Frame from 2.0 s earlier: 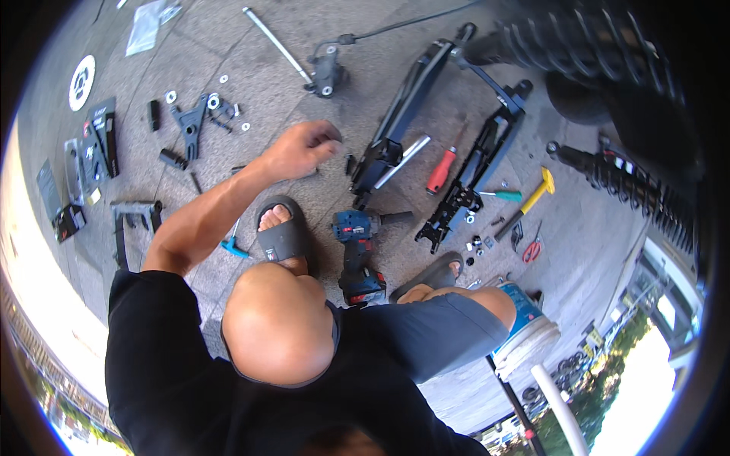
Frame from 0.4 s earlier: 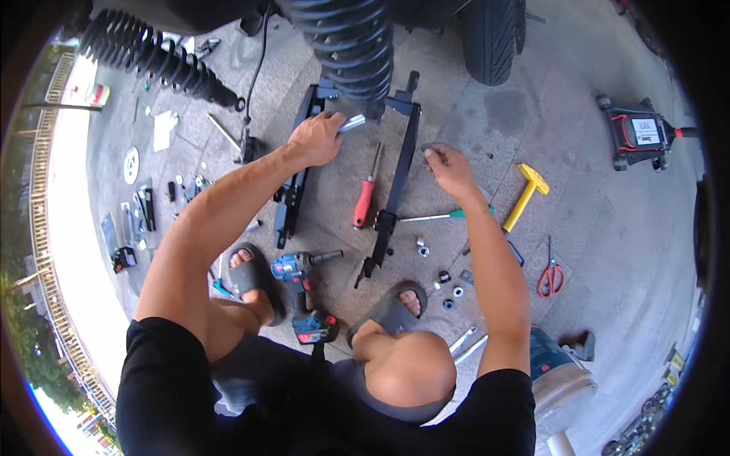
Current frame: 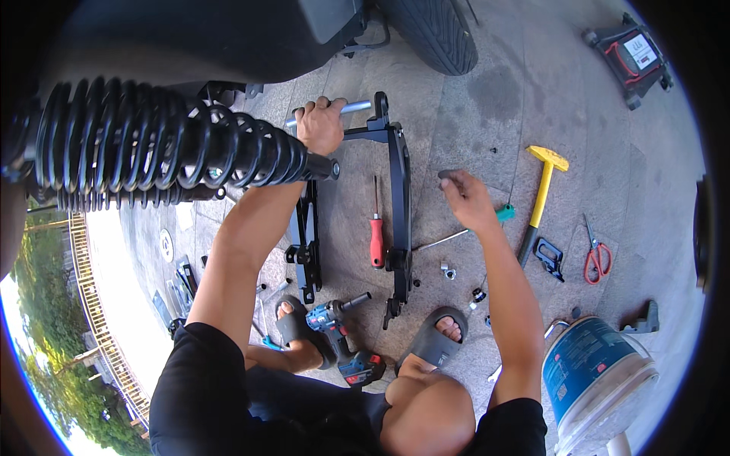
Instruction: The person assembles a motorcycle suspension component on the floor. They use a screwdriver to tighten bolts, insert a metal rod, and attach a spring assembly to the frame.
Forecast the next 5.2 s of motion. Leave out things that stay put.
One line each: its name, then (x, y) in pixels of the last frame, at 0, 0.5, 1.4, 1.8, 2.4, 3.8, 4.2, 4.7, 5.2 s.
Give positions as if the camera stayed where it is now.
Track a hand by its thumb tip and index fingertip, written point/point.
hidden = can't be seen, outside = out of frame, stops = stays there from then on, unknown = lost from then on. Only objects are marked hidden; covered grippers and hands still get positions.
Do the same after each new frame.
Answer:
right hand: (444, 183)/(445, 179) (435, 171)/(434, 166) (413, 172)/(413, 170) (408, 179)/(407, 178) stops

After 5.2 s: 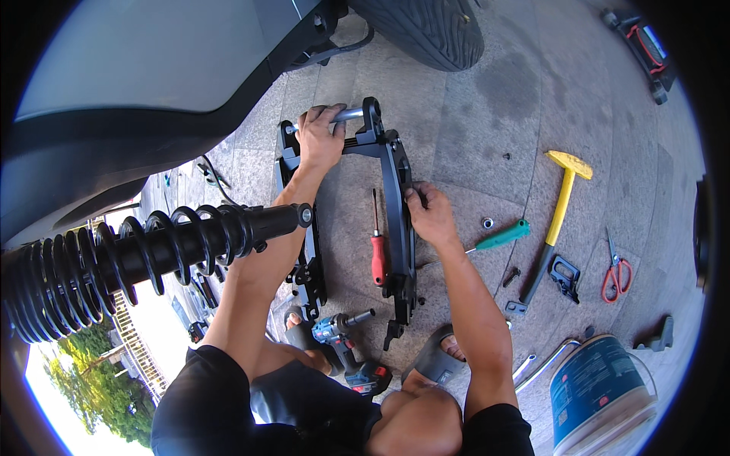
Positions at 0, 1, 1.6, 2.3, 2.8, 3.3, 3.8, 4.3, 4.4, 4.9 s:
small silver flanged bushing: (450, 287) (450, 287) (450, 287) (450, 287) (450, 287) (452, 288) (454, 263) (386, 111) (382, 111) (376, 110)
right hand: (411, 192)/(410, 189) (416, 194)/(415, 194) (416, 197)/(413, 195) (410, 201)/(408, 198) (474, 270)/(479, 260) (455, 302)/(464, 282) (446, 267)/(459, 255) (380, 122)/(384, 110) (380, 119)/(382, 110) (378, 117)/(378, 113)

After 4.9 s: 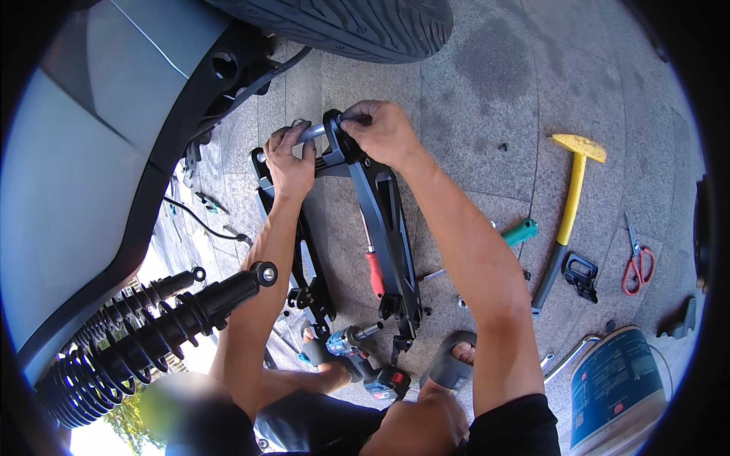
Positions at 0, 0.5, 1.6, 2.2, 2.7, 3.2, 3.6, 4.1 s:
left hand: (309, 146)/(306, 125) (309, 144)/(307, 124) (322, 141)/(314, 120) (320, 140)/(312, 120) (318, 132)/(308, 114) (318, 127)/(308, 110) (320, 129)/(310, 112) (319, 133)/(310, 117)
right hand: (349, 126)/(350, 120) (346, 131)/(345, 122) (347, 134)/(350, 123) (367, 121)/(359, 115) (471, 264)/(475, 250) (502, 322)/(505, 313) (484, 330)/(499, 327) (483, 319)/(492, 307)

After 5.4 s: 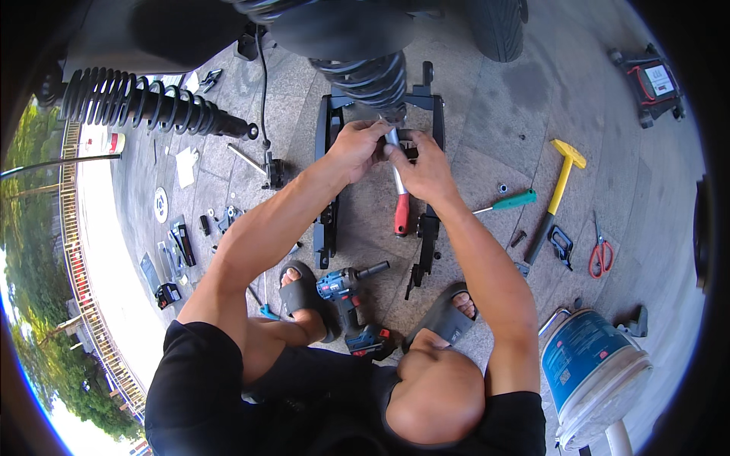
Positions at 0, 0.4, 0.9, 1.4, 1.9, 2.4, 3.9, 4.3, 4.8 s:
silver metal spacer tube: (396, 157) (401, 112) (405, 66) (376, 70) (376, 73) (372, 72) (374, 65) (391, 73) (393, 83)
left hand: (389, 121)/(394, 126) (326, 95)/(326, 87) (329, 66)/(328, 62) (322, 79)/(321, 81) (331, 71)/(328, 72) (337, 83)/(334, 67) (341, 82)/(338, 68) (340, 82)/(336, 68) (339, 80)/(329, 65)
right hand: (392, 149)/(403, 136) (401, 107)/(404, 92) (399, 78)/(395, 66) (382, 74)/(376, 70) (374, 74)/(373, 71) (376, 74)/(375, 70) (404, 66)/(404, 53) (409, 75)/(410, 67) (412, 82)/(410, 76)

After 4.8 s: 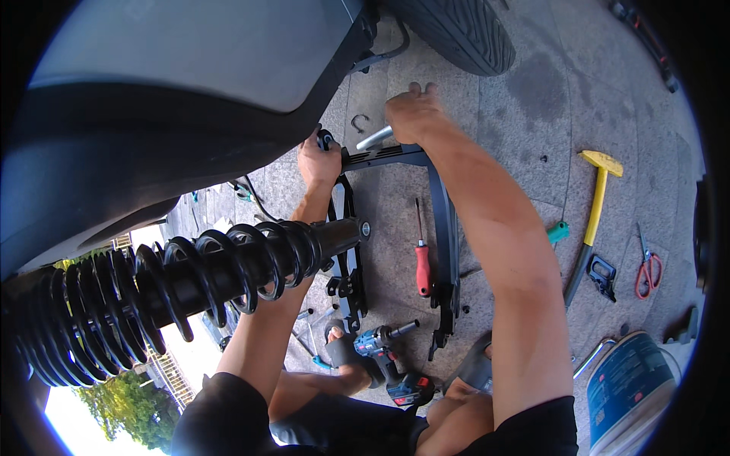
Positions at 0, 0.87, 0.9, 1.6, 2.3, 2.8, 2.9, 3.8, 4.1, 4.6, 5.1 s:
black motorcycle swingarm: (444, 222) (444, 222) (444, 222) (444, 222) (444, 222) (444, 222) (444, 222) (442, 242) (440, 250) (430, 233) (394, 246)
silver metal spacer tube: (386, 132) (362, 129) (362, 129) (373, 124) (479, 130) (413, 230) (416, 241) (403, 265) (396, 271) stops
left hand: (332, 142)/(318, 127) (333, 142)/(320, 131) (333, 142)/(320, 131) (339, 142)/(324, 124) (335, 148)/(303, 137) (399, 218)/(421, 225) (410, 226)/(422, 237) (412, 266)/(396, 263) (358, 272)/(349, 261) (361, 239)/(359, 227) (342, 254)/(335, 239)
right hand: (405, 126)/(402, 117) (399, 127)/(396, 118) (399, 126)/(396, 117) (397, 118)/(392, 107) (504, 157)/(508, 148) (453, 251)/(458, 236) (454, 275)/(463, 254) (449, 300)/(471, 275) (444, 290)/(465, 267) (449, 242)/(457, 240) (443, 247)/(444, 251)

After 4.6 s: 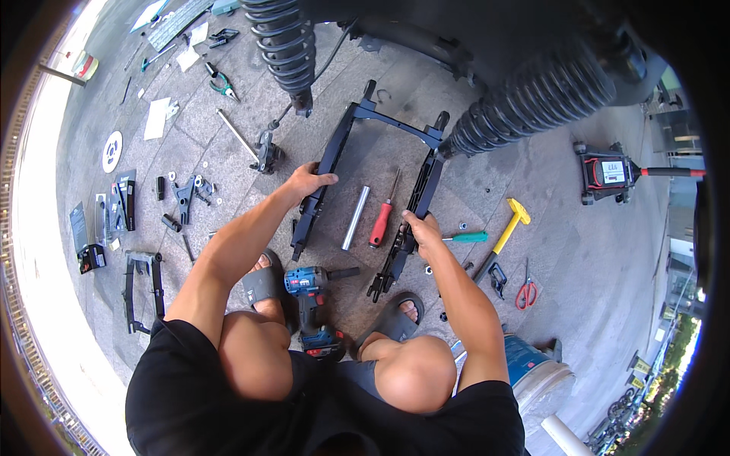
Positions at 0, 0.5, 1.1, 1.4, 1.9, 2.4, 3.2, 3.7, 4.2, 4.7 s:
black motorcycle swingarm: (423, 192) (430, 183) (434, 179) (436, 175) (441, 157) (439, 151) (431, 151) (435, 147) (441, 145) (437, 151)
left hand: (336, 178)/(325, 171) (323, 180)/(314, 167) (319, 179)/(308, 160) (320, 166)/(309, 147) (321, 146)/(312, 126) (318, 135)/(309, 121) (310, 132)/(301, 124) (313, 135)/(305, 122) (320, 135)/(313, 119) (324, 138)/(318, 120)
right hand: (405, 213)/(407, 215) (413, 210)/(412, 213) (423, 207)/(424, 209) (423, 193)/(424, 203) (424, 179)/(425, 184) (421, 171)/(421, 177) (417, 164)/(416, 172) (418, 168)/(416, 174) (427, 168)/(428, 178) (430, 176)/(430, 185)

